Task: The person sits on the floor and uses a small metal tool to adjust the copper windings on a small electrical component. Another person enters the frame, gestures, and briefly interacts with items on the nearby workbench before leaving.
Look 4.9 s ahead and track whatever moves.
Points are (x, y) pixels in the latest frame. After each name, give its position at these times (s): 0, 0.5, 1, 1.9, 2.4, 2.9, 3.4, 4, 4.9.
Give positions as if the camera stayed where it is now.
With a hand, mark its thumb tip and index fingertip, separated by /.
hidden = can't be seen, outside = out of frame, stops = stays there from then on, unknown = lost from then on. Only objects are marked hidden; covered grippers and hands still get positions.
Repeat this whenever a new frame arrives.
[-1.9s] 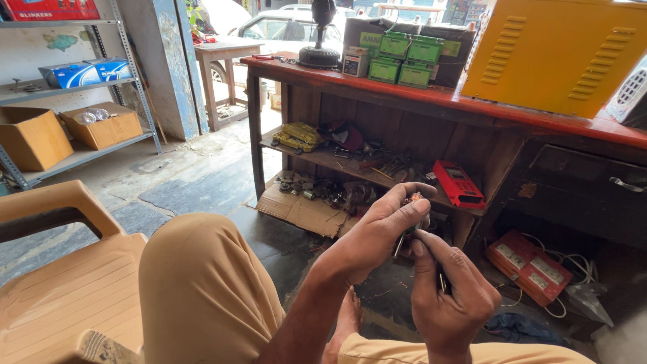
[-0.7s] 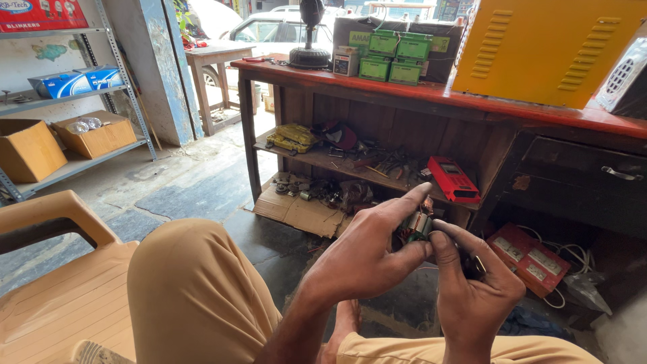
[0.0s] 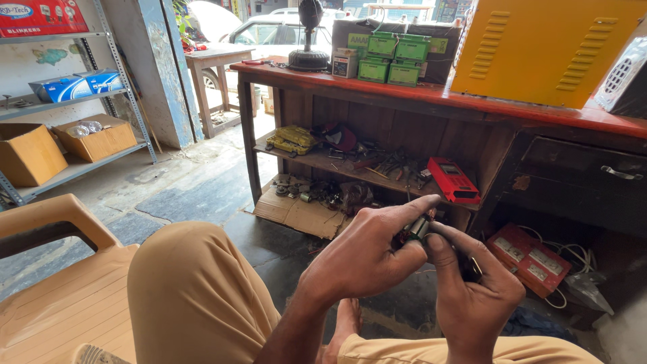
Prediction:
small motor armature with copper windings: (418, 227) (424, 235) (421, 232) (378, 224) (370, 218) (356, 205) (390, 213) (413, 226) (406, 232)
flat metal strip with holes: (475, 266) (492, 266) (487, 274) (432, 265) (395, 258) (369, 271) (399, 272) (451, 259) (461, 256)
left hand: (416, 249)/(431, 189) (419, 259)/(441, 199) (445, 257)/(448, 203) (371, 177)/(397, 208) (362, 174)/(387, 199) (339, 168)/(370, 181) (389, 189)/(408, 185) (413, 195)/(438, 210) (414, 251)/(429, 202)
right hand: (435, 238)/(439, 226) (449, 238)/(459, 237) (443, 240)/(455, 243) (405, 240)/(407, 233) (383, 239)/(385, 221) (361, 256)/(360, 233) (381, 249)/(384, 234) (415, 238)/(435, 212) (425, 241)/(426, 225)

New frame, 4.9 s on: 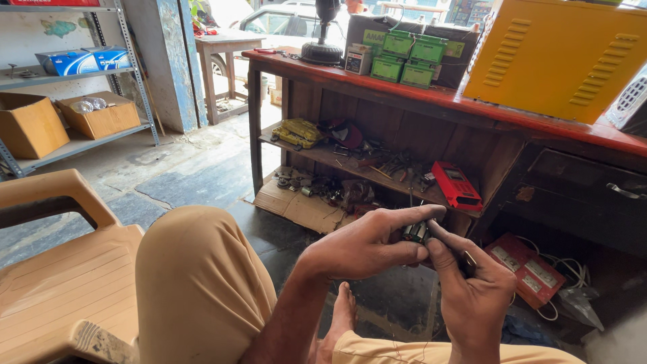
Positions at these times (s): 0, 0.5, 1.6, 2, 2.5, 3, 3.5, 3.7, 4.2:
small motor armature with copper windings: (416, 232) (417, 233) (429, 230) (433, 233) (415, 231) (389, 219) (382, 213) (384, 213) (379, 211)
flat metal strip with holes: (469, 260) (468, 258) (475, 258) (489, 265) (468, 275) (441, 270) (417, 271) (415, 269) (398, 277)
left hand: (422, 252)/(441, 203) (415, 248)/(435, 205) (418, 248)/(442, 198) (425, 251)/(461, 206) (418, 192)/(443, 215) (394, 177)/(416, 196) (383, 170)/(404, 186) (381, 172)/(402, 187) (372, 168)/(399, 186)
right hand: (433, 242)/(435, 226) (432, 243)/(433, 229) (448, 231)/(454, 229) (454, 233)/(462, 238) (437, 246)/(448, 238) (415, 238)/(419, 227) (401, 244)/(401, 230) (399, 242)/(398, 226) (384, 250)/(387, 234)

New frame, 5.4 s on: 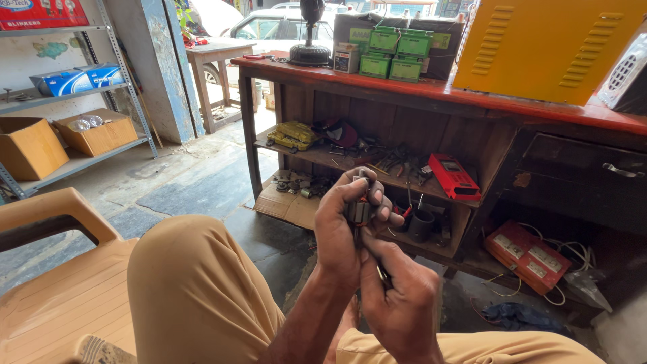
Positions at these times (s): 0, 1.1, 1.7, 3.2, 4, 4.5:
small motor armature with copper windings: (359, 209) (390, 190) (434, 224) (444, 227) (456, 231) (456, 228)
flat metal strip with holes: (381, 273) hidden (507, 275) (485, 268) (493, 273) (492, 267)
left hand: (356, 184)/(370, 175) (378, 167)/(393, 147) (432, 253)/(448, 171) (435, 250)/(461, 188) (447, 257)/(471, 196) (437, 256)/(463, 192)
right hand: (367, 254)/(365, 233) (463, 240)/(443, 214) (496, 252)/(503, 236) (508, 264)/(471, 252) (530, 272)/(480, 259) (509, 252)/(482, 255)

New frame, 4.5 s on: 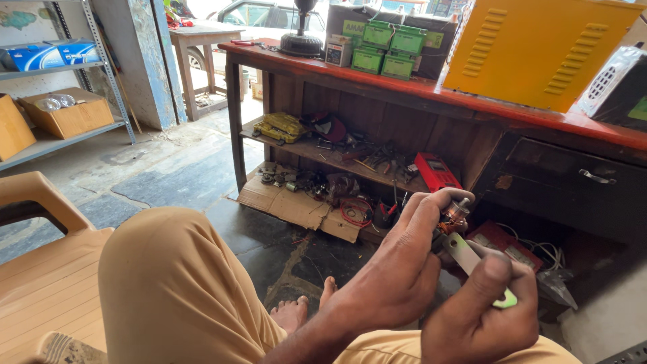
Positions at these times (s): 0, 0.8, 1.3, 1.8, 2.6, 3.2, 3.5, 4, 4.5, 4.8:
small motor armature with copper windings: (445, 230) (424, 222) (440, 229) (444, 235) (435, 227) (440, 223) (441, 227) (397, 202) (381, 184) (383, 182)
flat metal strip with holes: (479, 269) (460, 266) (472, 271) (472, 270) (471, 265) (472, 266) (476, 275) (514, 261) (457, 236) (457, 247)
left hand: (426, 257)/(453, 194) (411, 244)/(437, 169) (425, 255)/(454, 175) (437, 262)/(453, 194) (422, 248)/(449, 181) (423, 252)/(456, 184) (448, 244)/(455, 184) (400, 229)/(405, 155) (369, 176)/(374, 142) (381, 182)/(376, 142)
right hand: (498, 255)/(469, 257) (482, 255)/(455, 255) (491, 260)/(467, 265) (491, 249)/(464, 258) (477, 253)/(474, 236) (479, 253)/(468, 240) (466, 250)/(462, 239) (517, 266)/(517, 232) (446, 234)/(474, 214) (447, 252)/(465, 237)

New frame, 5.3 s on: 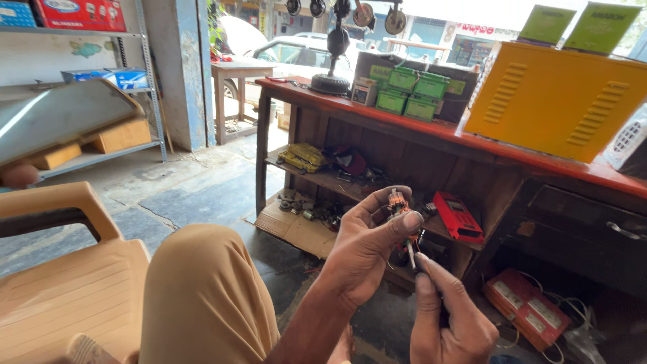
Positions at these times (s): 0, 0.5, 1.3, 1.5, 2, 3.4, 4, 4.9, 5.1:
small motor armature with copper windings: (402, 219) (393, 236) (420, 247) (435, 263) (448, 267) (431, 270) (416, 268) (392, 247) (392, 247)
flat metal strip with holes: hidden hidden hidden (489, 326) hidden hidden (470, 309) (423, 302) (419, 305)
left hand: (413, 217)/(407, 191) (391, 194)/(397, 203) (427, 237)/(440, 214) (445, 251)/(461, 234) (470, 301)/(455, 222) (442, 245)/(461, 246) (429, 238)/(450, 247) (395, 211)/(417, 224) (395, 210)/(415, 222)
right hand: (422, 277)/(425, 257) (406, 279)/(408, 263) (437, 281)/(441, 268) (458, 277)/(467, 266) (468, 271)/(473, 262) (452, 271)/(467, 276) (446, 286)/(455, 279) (409, 278)/(414, 258) (406, 279)/(409, 258)

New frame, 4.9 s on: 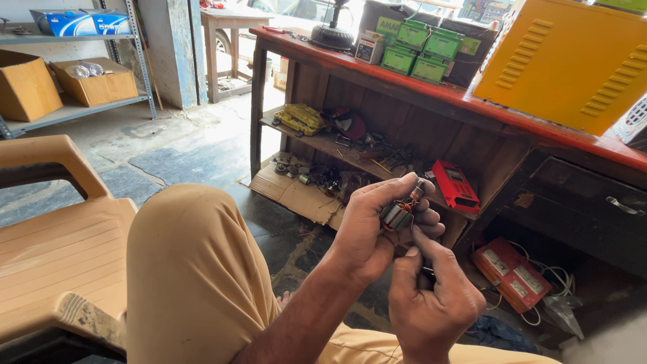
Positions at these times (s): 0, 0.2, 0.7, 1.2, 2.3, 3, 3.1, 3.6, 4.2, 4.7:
small motor armature with copper windings: (398, 213) (398, 213) (391, 207) (413, 208) (395, 193) (322, 153) (328, 156) (329, 159) (330, 168) (307, 166)
flat metal strip with holes: (428, 271) (424, 273) (400, 266) (430, 261) (431, 268) (514, 333) (520, 355) (511, 335) (442, 319) (384, 306)
strand of copper wire: (412, 224) (410, 226) hidden hidden (399, 233) (392, 236) (396, 248) (378, 264) (346, 266) (320, 267)
left hand: (404, 175)/(427, 190) (404, 174)/(424, 187) (394, 169)/(412, 182) (415, 181)/(428, 162) (401, 164)/(409, 177) (307, 123)/(331, 132) (311, 124)/(336, 135) (313, 129)/(339, 138) (311, 140)/(330, 148) (283, 141)/(305, 145)
right hand: (414, 245)/(421, 226) (411, 246)/(416, 226) (390, 243)/(396, 225) (398, 239)/(413, 232) (402, 251)/(402, 242) (467, 310)/(469, 303) (473, 329)/(478, 322) (475, 315)/(476, 308) (335, 317)/(333, 285) (352, 308)/(338, 280)

